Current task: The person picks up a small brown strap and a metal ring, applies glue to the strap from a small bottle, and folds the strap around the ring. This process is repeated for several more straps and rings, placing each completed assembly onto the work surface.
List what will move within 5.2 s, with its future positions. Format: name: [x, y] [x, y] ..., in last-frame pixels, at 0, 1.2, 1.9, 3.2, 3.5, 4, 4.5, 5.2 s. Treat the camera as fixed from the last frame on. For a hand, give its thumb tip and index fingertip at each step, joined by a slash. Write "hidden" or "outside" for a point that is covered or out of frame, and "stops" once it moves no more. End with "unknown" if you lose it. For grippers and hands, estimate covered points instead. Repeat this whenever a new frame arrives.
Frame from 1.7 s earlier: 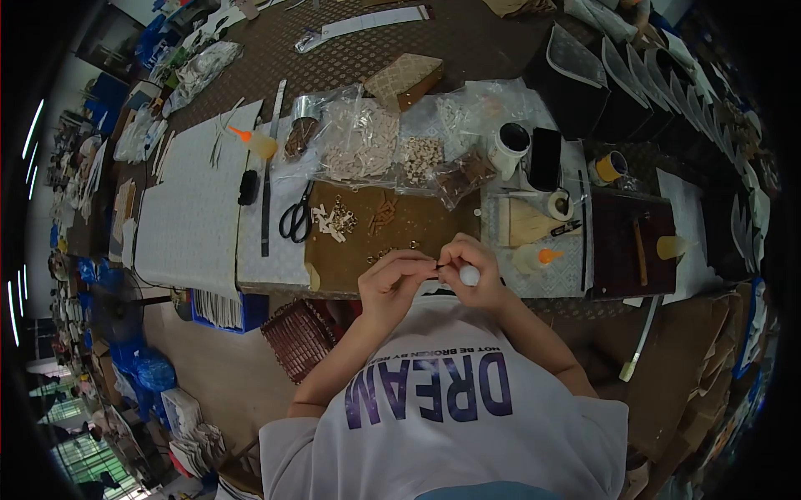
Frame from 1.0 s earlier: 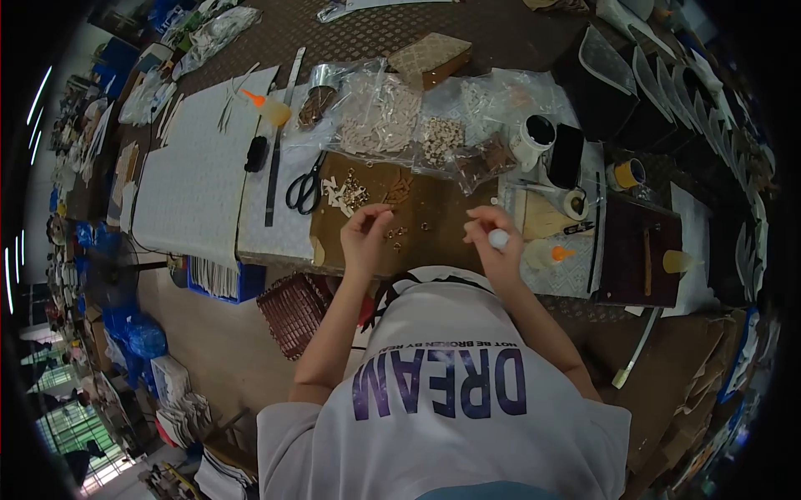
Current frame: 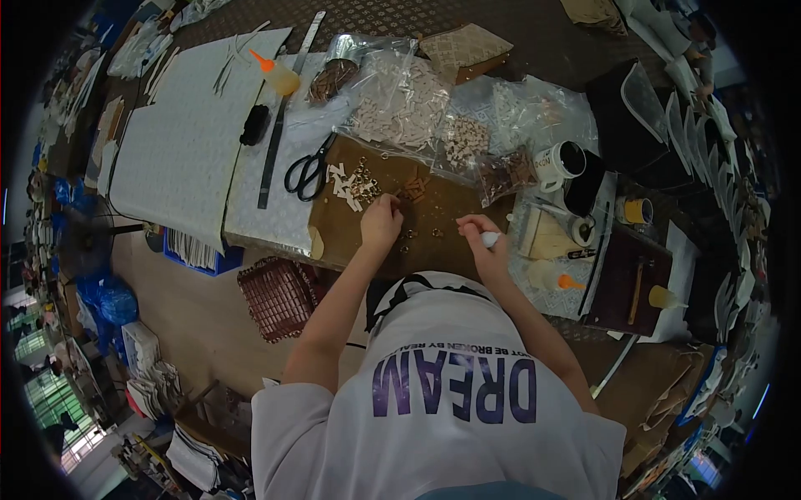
small white glue bottle: [489, 240] [497, 246] [534, 252] [544, 268] [550, 277] [541, 274] [546, 272] [544, 258]
small metal ring: hidden hidden [485, 240] [502, 262] [503, 258] [500, 258] stops
small brown strap: hidden hidden [497, 240] [505, 260] [507, 256] [502, 256] stops
left hand: [397, 210]/[395, 203] [386, 154]/[381, 148] [477, 239]/[483, 228] [497, 263]/[498, 251] [496, 255]/[499, 242] [494, 255]/[495, 244] [488, 254]/[491, 243] [488, 252]/[492, 241]
right hand: [465, 227]/[462, 223] [474, 242]/[470, 233] [513, 244]/[506, 235] [531, 277]/[546, 257] [536, 285]/[551, 266] [530, 282]/[543, 262] [534, 278]/[546, 259] [560, 252]/[545, 250]

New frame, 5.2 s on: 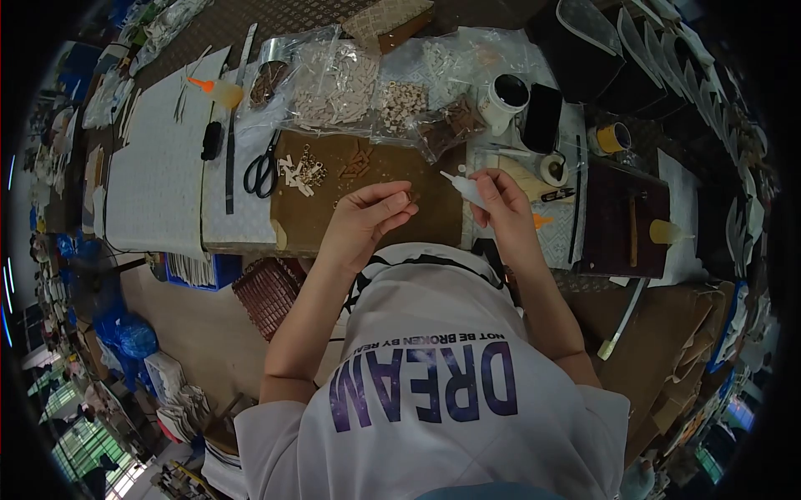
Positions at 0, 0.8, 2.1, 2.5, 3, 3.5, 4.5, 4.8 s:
small white glue bottle: [468, 190] [467, 196] [496, 190] [494, 183] [477, 191] [465, 202] [493, 203] [495, 217]
small metal ring: [412, 196] [414, 197] [415, 201] [414, 202] [396, 203] [389, 205] [387, 214] hidden
small brown strap: [416, 194] [418, 196] [417, 197] [415, 198] [397, 201] [390, 201] hidden hidden
left hand: [397, 196]/[405, 185] [401, 197]/[408, 186] [405, 203]/[407, 191] [406, 204]/[404, 194] [392, 203]/[367, 207] [387, 211]/[361, 223] [393, 210]/[383, 218] [370, 201]/[366, 203]
right hand: [483, 179]/[471, 183] [463, 203]/[467, 184] [513, 176]/[489, 174] [497, 184]/[478, 175] [487, 188]/[463, 183] [467, 205]/[454, 190] [495, 206]/[488, 187] [497, 218]/[489, 203]

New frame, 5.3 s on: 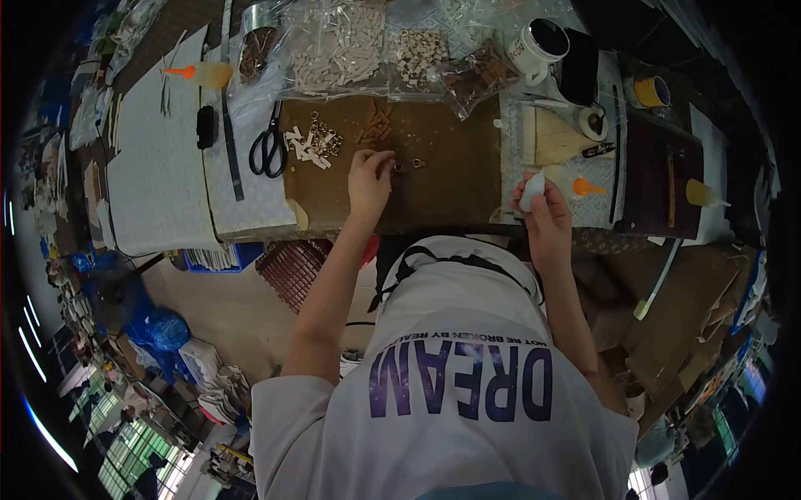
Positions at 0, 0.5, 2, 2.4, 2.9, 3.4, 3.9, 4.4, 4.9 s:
small white glue bottle: [532, 192] [531, 206] [476, 179] [515, 168] [534, 186] [532, 189] [533, 199] [530, 208] [524, 234]
small metal ring: hidden hidden hidden hidden hidden [371, 150] [438, 204] [462, 214] [460, 223]
small brown strap: hidden hidden hidden hidden [478, 165] [468, 175] [460, 199] [466, 207] [462, 213]
left hand: [393, 162]/[390, 156] [392, 143]/[386, 132] [387, 217]/[391, 209] [349, 182]/[352, 177] [339, 141]/[336, 136] [358, 152]/[364, 142] [419, 209]/[428, 188] [442, 216]/[453, 195] [444, 226]/[449, 204]
right hand: [538, 195]/[526, 176] [528, 207]/[529, 195] [474, 172]/[471, 166] [489, 162]/[489, 153] [496, 174]/[487, 163] [493, 183]/[483, 172] [490, 200]/[476, 187] [488, 214]/[475, 201] [477, 232]/[475, 209]

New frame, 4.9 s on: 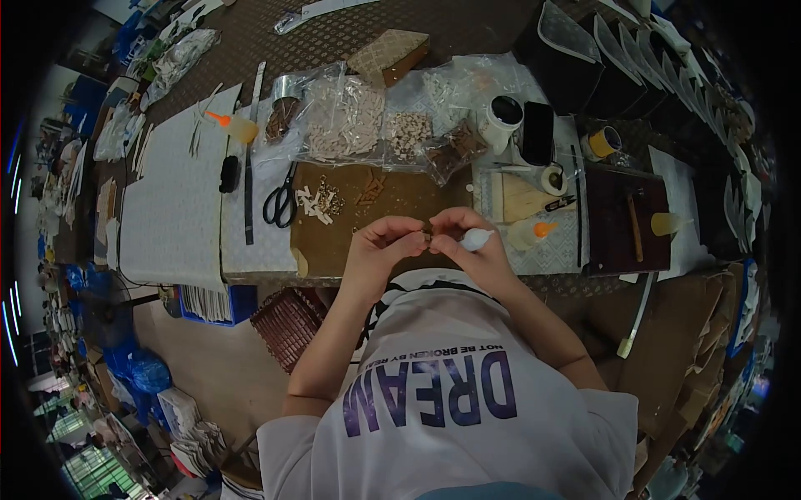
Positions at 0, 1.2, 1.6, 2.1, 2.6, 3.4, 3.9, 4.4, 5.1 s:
small white glue bottle: [474, 240] [484, 230] [484, 229] [483, 231] [479, 232] [486, 234] [466, 251] [462, 260] [469, 234]
small metal ring: [427, 235] [414, 230] [412, 229] [405, 233] [405, 236] [396, 238] [407, 248] [417, 255] [378, 232]
small brown strap: [428, 227] [415, 227] [413, 226] [406, 230] [405, 234] [397, 236] [410, 243] [419, 252] [380, 229]
left hand: [416, 237]/[419, 223] [404, 231]/[407, 222] [403, 231]/[405, 222] [401, 232]/[391, 225] [400, 236]/[380, 232] [392, 240]/[371, 241] [405, 254]/[399, 244] [412, 262]/[409, 255] [376, 241]/[375, 233]
right hand: [439, 240]/[437, 225] [450, 222]/[445, 212] [451, 220]/[445, 211] [449, 222]/[445, 213] [447, 225]/[442, 215] [455, 223]/[449, 227] [430, 251]/[430, 234] [427, 258]/[429, 243] [438, 232]/[439, 222]

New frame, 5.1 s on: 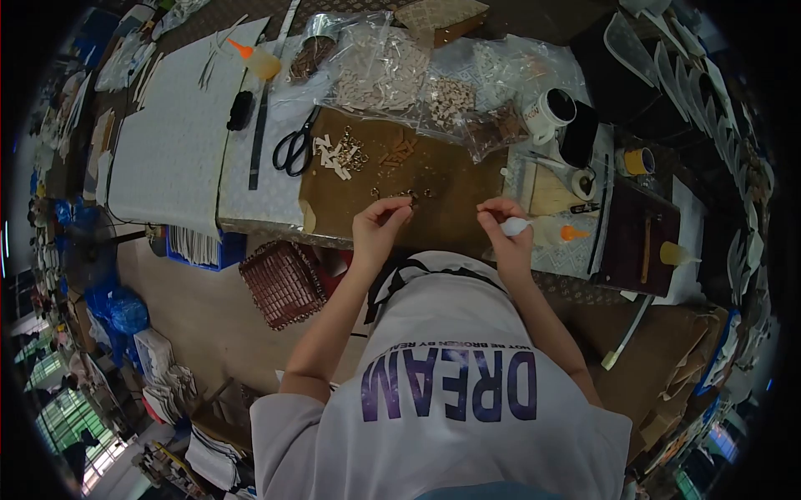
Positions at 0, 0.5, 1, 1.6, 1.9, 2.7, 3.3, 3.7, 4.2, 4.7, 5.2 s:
small white glue bottle: [514, 226] [500, 231] [508, 241] [534, 230] [510, 233] [512, 233] [521, 247] [523, 245] [521, 222] [516, 225] [524, 230]
small metal ring: [412, 201] [455, 224] [463, 229] [421, 203] [463, 223] [464, 217] [485, 228] stops
small brown strap: [414, 199] [459, 224] [466, 227] [425, 202] [467, 222] [469, 217] [488, 224] stops
left hand: [407, 211]/[408, 202] [445, 230]/[447, 220] [452, 234]/[455, 226] [422, 208]/[424, 203] [453, 223]/[455, 217] [456, 219]/[457, 210] [473, 237]/[475, 229] [466, 228]/[473, 222] [479, 232]/[486, 210] [471, 232]/[480, 212] [471, 236]/[482, 217]
right hand: [482, 217]/[486, 207] [467, 228]/[471, 218] [475, 232]/[483, 228] [499, 218]/[504, 216] [475, 229]/[482, 220] [477, 226]/[489, 223] [493, 226]/[502, 235] [492, 231]/[501, 239] [495, 219]/[507, 226] [491, 221]/[506, 228] [486, 229]/[505, 235]

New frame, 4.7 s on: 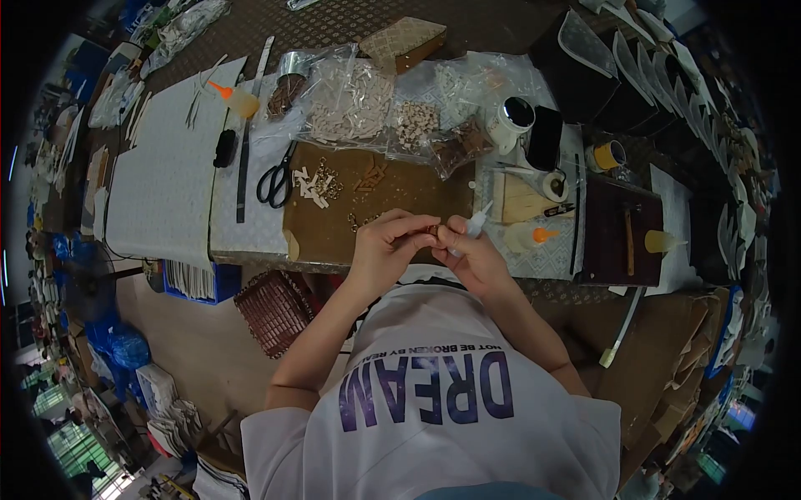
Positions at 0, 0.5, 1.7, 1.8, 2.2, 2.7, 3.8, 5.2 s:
small white glue bottle: [471, 230] [477, 233] [487, 270] [488, 268] [482, 242] [474, 240] [500, 240] [486, 244]
small metal ring: [434, 231] [435, 234] [434, 257] [433, 256] [362, 213] hidden hidden hidden
small brown strap: [437, 229] [439, 232] [438, 255] [437, 253] [364, 211] hidden hidden hidden
left hand: [427, 241]/[433, 222] [428, 245]/[434, 226] [426, 257]/[433, 244] [426, 256]/[432, 242] [362, 225]/[358, 211] [339, 228]/[335, 217] [386, 222]/[388, 214] [358, 184]/[355, 178]
right hand: [445, 229]/[462, 234] [441, 237]/[460, 240] [440, 258]/[466, 266] [442, 256]/[465, 263] [446, 233]/[464, 241] [440, 232]/[457, 240] [472, 223]/[469, 216] [456, 232]/[456, 226]

